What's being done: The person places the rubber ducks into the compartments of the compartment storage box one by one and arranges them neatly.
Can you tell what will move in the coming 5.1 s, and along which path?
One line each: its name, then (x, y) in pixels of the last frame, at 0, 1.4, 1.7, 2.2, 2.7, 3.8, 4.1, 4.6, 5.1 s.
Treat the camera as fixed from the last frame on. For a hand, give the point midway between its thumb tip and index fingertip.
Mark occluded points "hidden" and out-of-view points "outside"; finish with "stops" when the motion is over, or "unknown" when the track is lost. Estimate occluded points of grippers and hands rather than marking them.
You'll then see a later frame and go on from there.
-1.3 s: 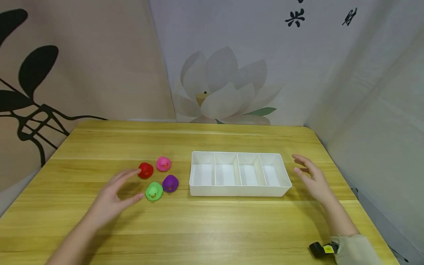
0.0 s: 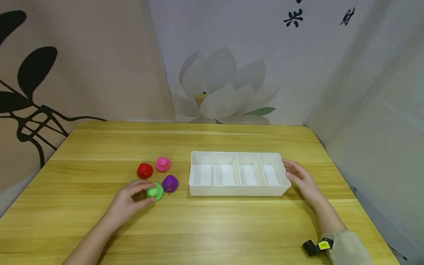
green rubber duck: (154, 192) (165, 191) (173, 188) (190, 182) (212, 176) (253, 167) (259, 166) (269, 166) (273, 168)
left hand: (153, 193) (163, 190) (172, 187) (189, 182) (210, 176) (253, 166) (259, 164) (269, 164) (273, 165)

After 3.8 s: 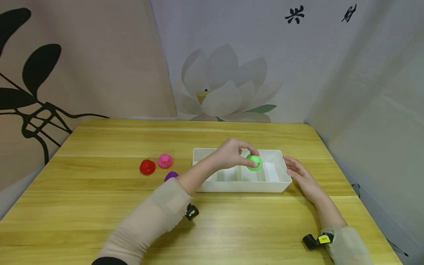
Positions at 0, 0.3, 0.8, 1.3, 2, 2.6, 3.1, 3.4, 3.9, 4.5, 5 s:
green rubber duck: (254, 163) (260, 162) (270, 162) (273, 164) (271, 165) (271, 169) stops
left hand: (254, 162) (260, 160) (270, 160) (274, 162) (272, 163) (272, 167) (271, 167) (270, 168) (270, 169) (271, 167) (261, 167)

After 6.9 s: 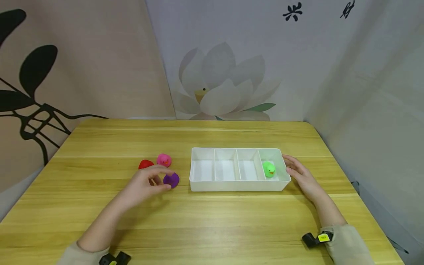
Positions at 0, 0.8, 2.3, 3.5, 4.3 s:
purple rubber duck: (172, 180) (171, 181) (177, 176) (222, 165) (245, 161)
left hand: (169, 181) (168, 179) (174, 176) (220, 164) (244, 160)

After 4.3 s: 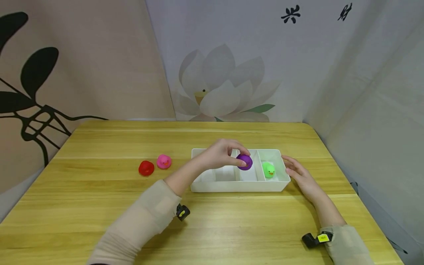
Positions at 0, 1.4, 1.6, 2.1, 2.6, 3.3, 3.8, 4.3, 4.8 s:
purple rubber duck: (244, 162) (246, 168) stops
left hand: (243, 161) (247, 166) (247, 167) (248, 168) (247, 170) (248, 166) (241, 163) (224, 164) (193, 163)

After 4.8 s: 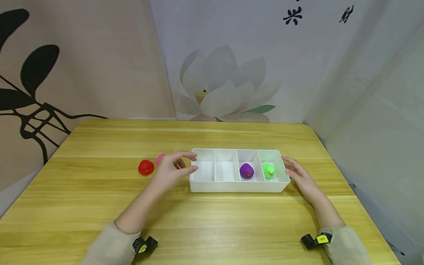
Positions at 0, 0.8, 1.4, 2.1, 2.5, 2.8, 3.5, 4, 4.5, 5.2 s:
red rubber duck: (146, 168) (146, 168) (146, 168) (146, 168) (147, 168) (146, 168) (147, 164) (157, 163) (169, 167) (196, 168)
left hand: (194, 163) (151, 161) (140, 162) (142, 166) (142, 166) (142, 166) (143, 161) (153, 161) (165, 165) (192, 167)

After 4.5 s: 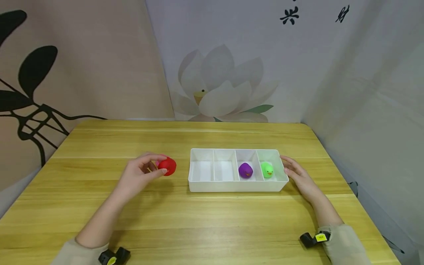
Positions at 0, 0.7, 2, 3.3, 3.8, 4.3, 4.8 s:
red rubber duck: (167, 166) (194, 167) (222, 163) (224, 171) stops
left hand: (163, 165) (191, 166) (219, 161) (223, 169) stops

